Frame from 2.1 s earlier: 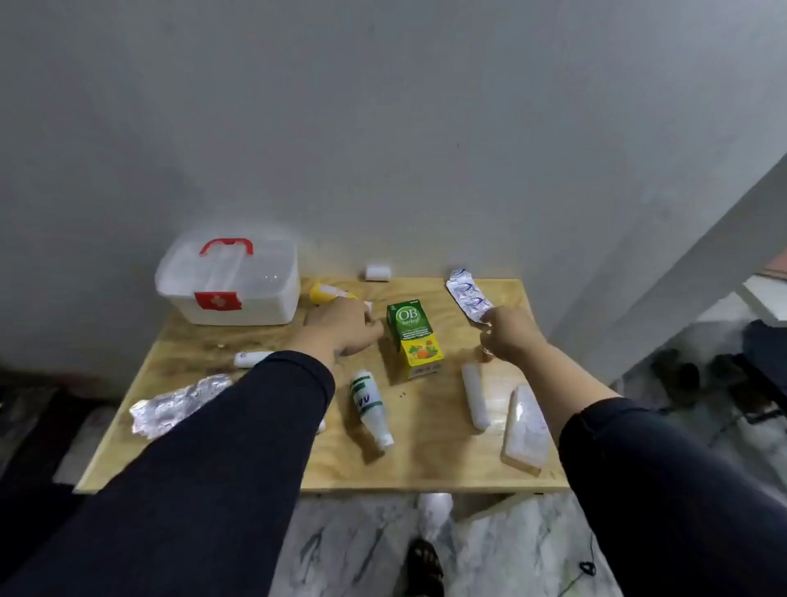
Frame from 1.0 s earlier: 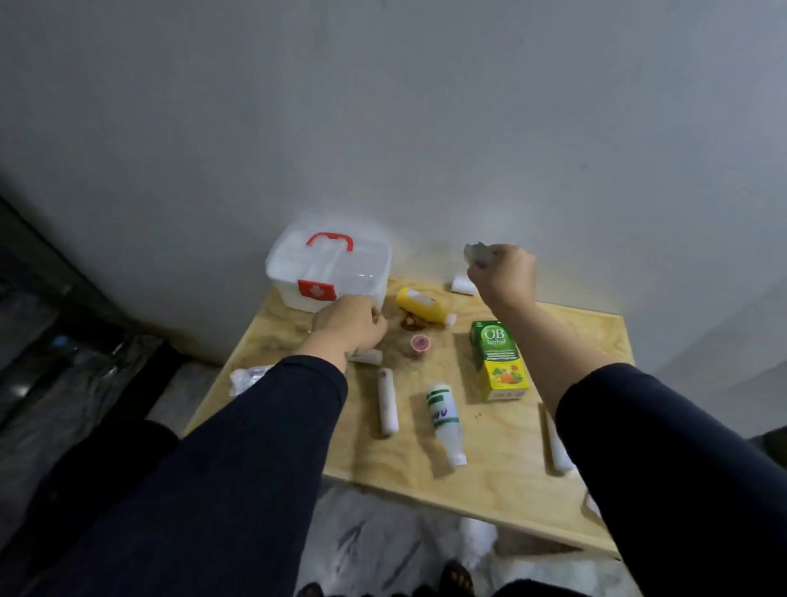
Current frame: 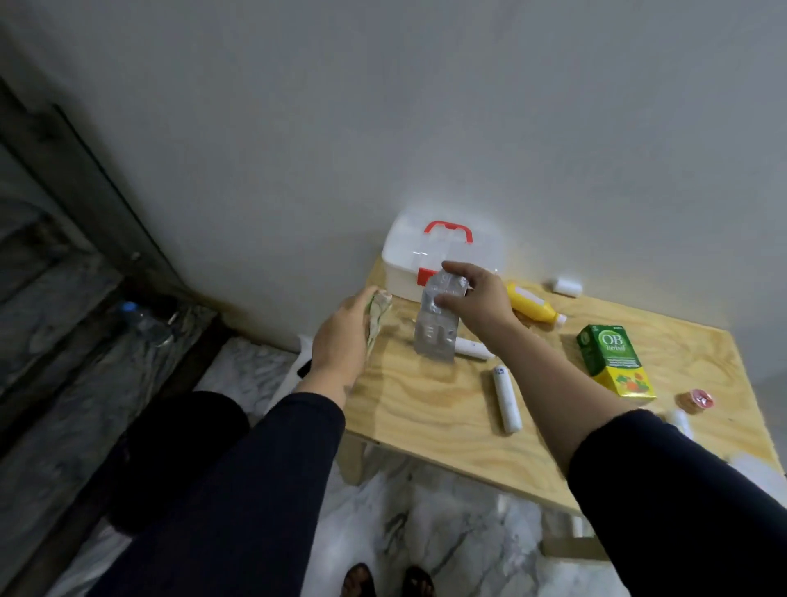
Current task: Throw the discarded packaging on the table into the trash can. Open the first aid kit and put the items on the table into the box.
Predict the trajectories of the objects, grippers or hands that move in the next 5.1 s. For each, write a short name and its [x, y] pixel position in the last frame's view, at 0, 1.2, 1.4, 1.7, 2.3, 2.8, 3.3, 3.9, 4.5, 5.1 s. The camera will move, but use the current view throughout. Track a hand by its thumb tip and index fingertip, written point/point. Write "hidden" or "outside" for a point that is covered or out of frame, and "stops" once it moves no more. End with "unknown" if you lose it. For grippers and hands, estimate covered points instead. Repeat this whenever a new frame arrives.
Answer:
silver blister pack with blue print: [438, 318] [143, 430] [161, 444] [161, 447] hidden hidden hidden hidden hidden hidden
green and silver foil wrapper: [378, 315] [109, 448] [138, 460] [136, 457] hidden hidden hidden hidden hidden hidden
white first aid box with red latch: [440, 250] [440, 250] [440, 250] [440, 250] [440, 250] [440, 250] [440, 250] [440, 250] [439, 269] [438, 267]
left hand: [359, 313]/[373, 281] [97, 444]/[81, 420] [122, 452]/[113, 435] [132, 455]/[116, 442] [132, 350]/[133, 332] [325, 272]/[334, 245] [414, 277]/[430, 234] [413, 268]/[432, 231] [419, 268]/[432, 225] [432, 176]/[449, 158]
right hand: [435, 298]/[441, 263] [132, 420]/[132, 397] [154, 434]/[152, 414] [154, 444]/[159, 423] [170, 350]/[174, 328] [369, 280]/[372, 251] [433, 292]/[442, 249] [441, 299]/[443, 257] [445, 280]/[443, 251] [463, 277]/[503, 260]

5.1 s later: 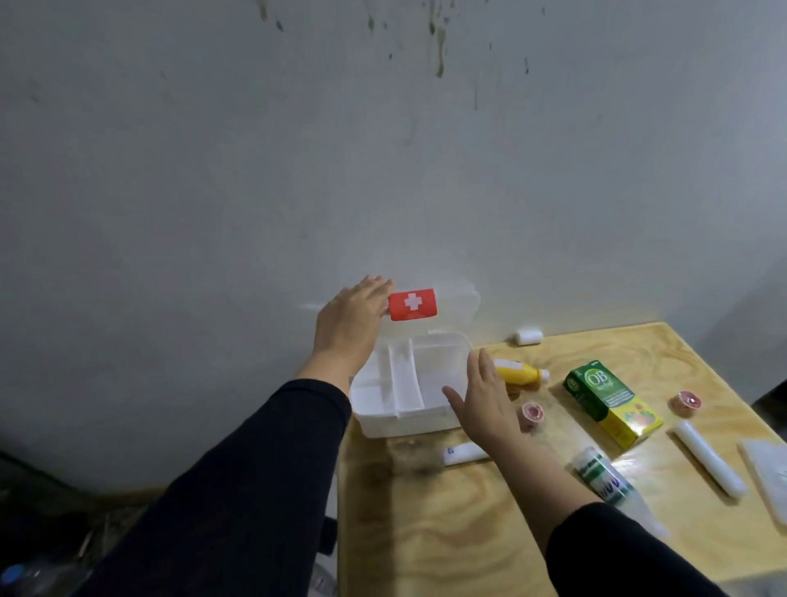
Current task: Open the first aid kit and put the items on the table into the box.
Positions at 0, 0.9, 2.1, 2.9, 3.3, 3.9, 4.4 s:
green and yellow medicine carton: [612, 404] [612, 404] [597, 367] [444, 372] [429, 382] [435, 388] [435, 388]
left hand: [379, 297]/[386, 271] [458, 359]/[478, 317] [512, 413]/[496, 369] [437, 403]/[387, 368] [429, 406]/[389, 367] [430, 407]/[387, 371] [555, 395]/[536, 370]
right hand: [446, 381]/[475, 347] [518, 410]/[524, 394] [621, 399]/[619, 368] [452, 375]/[445, 355] [444, 383]/[422, 364] [495, 370]/[481, 353] [660, 432]/[651, 413]

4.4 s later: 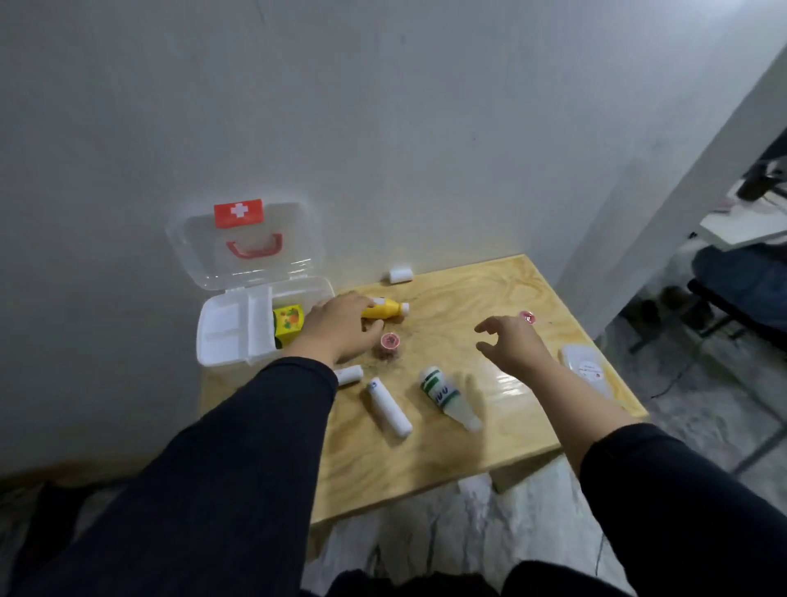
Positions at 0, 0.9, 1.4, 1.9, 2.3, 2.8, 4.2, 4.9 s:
flat translucent plastic case: [587, 370] [582, 366] [477, 307] [333, 304] [290, 312] stops
yellow bottle with white cap: [384, 308] [384, 308] [384, 308] [384, 308] [384, 308] [384, 308] [339, 246] [312, 307]
left hand: [382, 319]/[375, 299] [542, 375]/[524, 357] [446, 321]/[432, 300] [289, 343]/[256, 309] [268, 350]/[238, 309] stops
right hand: [479, 344]/[478, 330] [592, 383]/[606, 366] [500, 330]/[496, 300] [350, 317]/[343, 287] [310, 318]/[297, 297] [289, 318]/[280, 303] [345, 221]/[348, 203] [315, 285]/[308, 270]

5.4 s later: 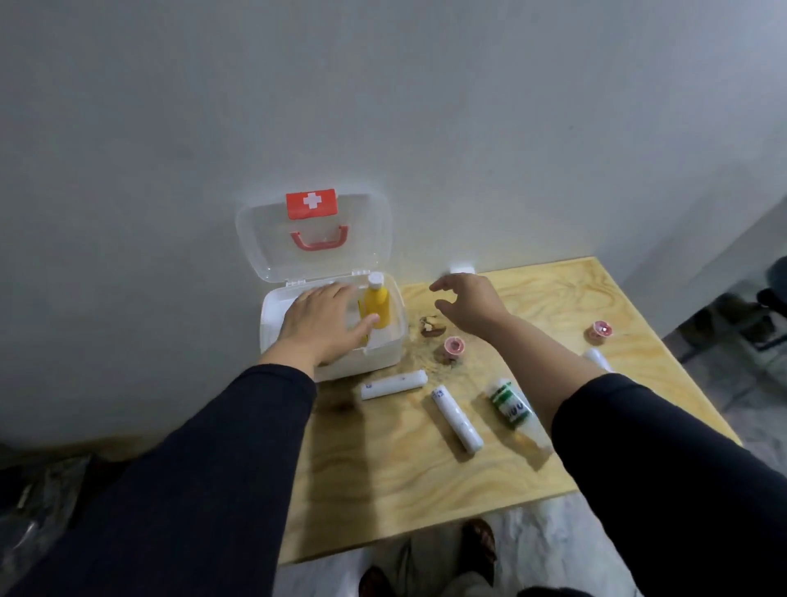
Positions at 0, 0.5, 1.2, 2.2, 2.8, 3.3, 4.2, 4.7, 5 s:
white bottle with green label: [516, 410] [516, 410] [528, 407] [382, 298] [381, 312] stops
white wrapped bandage roll: [393, 384] [393, 384] [393, 384] [393, 384] [393, 384] [393, 384] [393, 384] [367, 398] [358, 389]
white wrapped bandage roll: [457, 418] [457, 418] [457, 418] [457, 418] [457, 418] [457, 418] [390, 425] [381, 409] [378, 398]
left hand: [376, 314]/[357, 281] [541, 352]/[530, 324] [526, 408]/[507, 378] [363, 340]/[332, 304] [358, 342]/[327, 307] [355, 347]/[331, 309] [335, 471]/[321, 429] [302, 424]/[286, 384] [306, 394]/[289, 354]
right hand: [441, 299]/[434, 285] [602, 356]/[593, 341] [552, 429]/[543, 403] [383, 275]/[384, 256] [384, 299]/[381, 279] [406, 318]/[407, 297] [410, 432]/[384, 414] [384, 425]/[372, 399] [368, 415]/[369, 387]

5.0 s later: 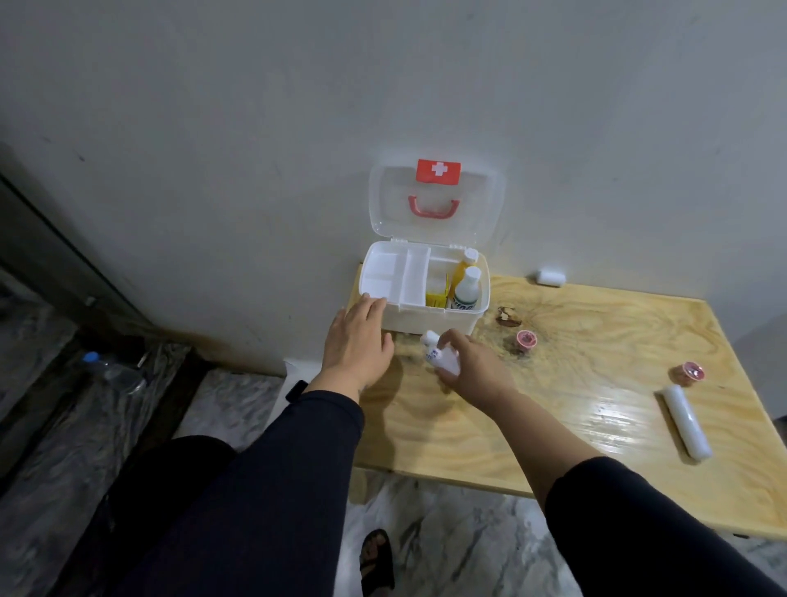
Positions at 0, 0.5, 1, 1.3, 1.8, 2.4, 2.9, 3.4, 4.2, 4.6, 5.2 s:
white wrapped bandage roll: [432, 341] [435, 238] hidden hidden hidden hidden hidden hidden hidden hidden hidden
white wrapped bandage roll: [444, 359] [433, 257] [438, 281] [437, 285] [436, 293] stops
long white gauze roll: [686, 422] [686, 422] [686, 422] [686, 422] [686, 422] [634, 332] [554, 297] [553, 291] [557, 295] [538, 227] [387, 279]
short white gauze roll: [551, 277] [551, 277] [551, 277] [551, 277] [551, 277] [551, 277] [551, 277] [548, 276] hidden hidden [379, 288]
left hand: [389, 329]/[383, 293] [404, 301]/[396, 283] [415, 282]/[404, 271] [493, 259]/[495, 241] [592, 328]/[591, 313] [579, 307]/[571, 292] [548, 288]/[535, 273] [548, 287]/[537, 273] [548, 295]/[539, 279] [502, 242]/[498, 222] [390, 300]/[364, 260]
right hand: [434, 366]/[441, 344] [427, 263]/[445, 225] [437, 281]/[438, 245] [525, 261]/[518, 247] [693, 386]/[685, 371] [636, 332]/[624, 324] [560, 300]/[544, 285] [558, 291]/[549, 287] [561, 291]/[544, 281] [533, 239]/[524, 211] [379, 281]/[376, 270]

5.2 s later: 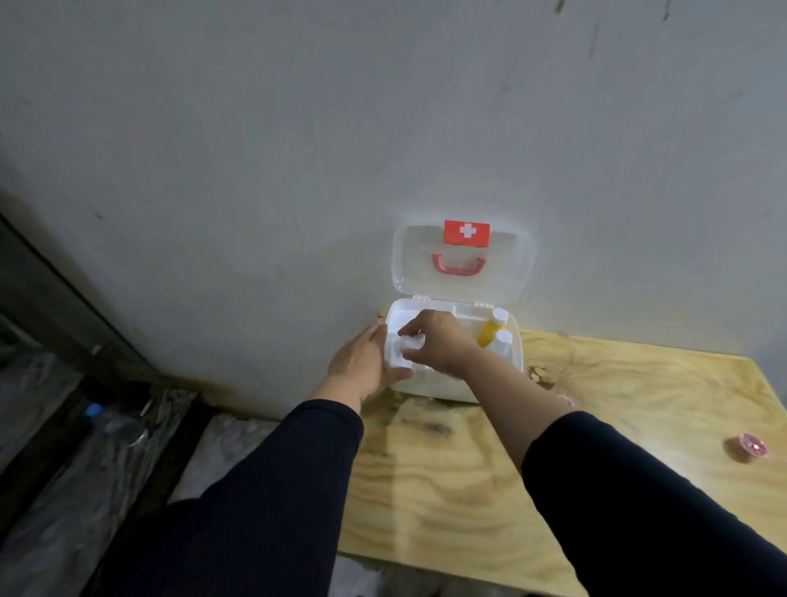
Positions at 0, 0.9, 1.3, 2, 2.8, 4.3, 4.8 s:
long white gauze roll: [412, 343] [438, 338] [439, 342] [441, 340] [441, 340] [441, 340] hidden
small red tape roll: [750, 447] [750, 447] [750, 447] [750, 447] hidden [469, 317] [403, 317]
small red tape roll: [561, 407] [561, 407] [561, 407] [561, 407] hidden [465, 321] [403, 320]
left hand: [416, 368]/[387, 321] [413, 361]/[387, 315] [418, 363]/[391, 316] [607, 388]/[611, 371] [648, 414]/[633, 399] [438, 351]/[416, 310] [430, 365]/[395, 313]
right hand: [405, 348]/[400, 333] [432, 311]/[447, 303] [445, 320]/[448, 305] [668, 403]/[663, 390] [735, 441]/[703, 425] [466, 322]/[458, 309] [405, 317]/[395, 308]

